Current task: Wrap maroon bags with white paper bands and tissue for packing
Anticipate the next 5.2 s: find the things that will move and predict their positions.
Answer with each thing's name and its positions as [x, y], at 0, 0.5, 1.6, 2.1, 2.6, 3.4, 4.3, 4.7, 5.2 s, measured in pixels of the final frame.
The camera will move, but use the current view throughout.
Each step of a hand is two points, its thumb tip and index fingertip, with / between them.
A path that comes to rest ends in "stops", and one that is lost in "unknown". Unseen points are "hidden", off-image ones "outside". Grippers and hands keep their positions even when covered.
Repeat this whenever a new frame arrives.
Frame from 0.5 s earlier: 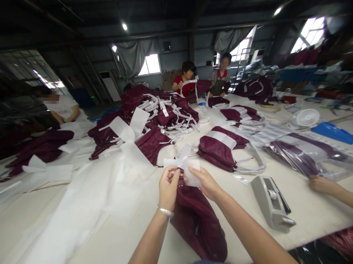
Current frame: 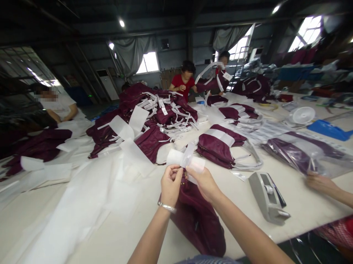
maroon handbag: [196, 213] [195, 210] [193, 201] [208, 200] [213, 201] [211, 205] [206, 208] [205, 204] [200, 202]
white tissue wrap: [185, 161] [185, 164] [178, 163] [186, 167] [193, 169] [198, 164] [193, 180] [198, 177] [197, 175]
left hand: [183, 169]/[179, 167] [170, 162]/[163, 155] [179, 166]/[177, 164] [189, 170]/[187, 170] [196, 173]/[194, 168] [205, 182]/[194, 166] [199, 186]/[192, 179] [203, 183]/[197, 176] [202, 182]/[196, 176]
right hand: [187, 166]/[185, 163] [187, 168]/[185, 161] [188, 162]/[182, 159] [191, 166]/[187, 159] [195, 166]/[195, 165] [202, 170]/[196, 166] [229, 182]/[222, 180] [279, 201]/[277, 204] [293, 216]/[288, 215]

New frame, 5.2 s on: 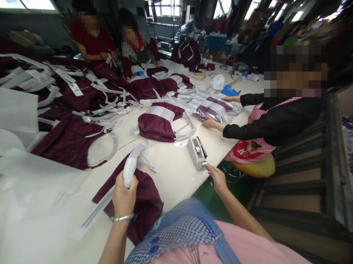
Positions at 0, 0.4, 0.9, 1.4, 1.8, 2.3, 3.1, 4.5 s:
maroon handbag: [135, 198] [133, 195] [124, 206] [116, 213] [119, 212] [131, 197] hidden [157, 181]
white tissue wrap: [129, 171] [130, 170] [133, 172] [130, 178] [132, 178] [141, 175] hidden hidden
piece of clear tape: [205, 165] [204, 170] [142, 176] [131, 178] hidden hidden hidden hidden
black smartphone: [202, 148] [202, 148] [202, 148] [202, 148] [202, 148] [202, 148] [204, 148] [194, 148]
left hand: [135, 177]/[129, 171] [135, 176]/[129, 171] [136, 178]/[130, 170] [134, 182]/[128, 172] [135, 185]/[130, 173] [146, 182]/[133, 168] unknown
right hand: [208, 166]/[207, 166] [205, 170]/[205, 170] [144, 177]/[145, 179] [131, 178]/[138, 184] [137, 179]/[135, 185] unknown

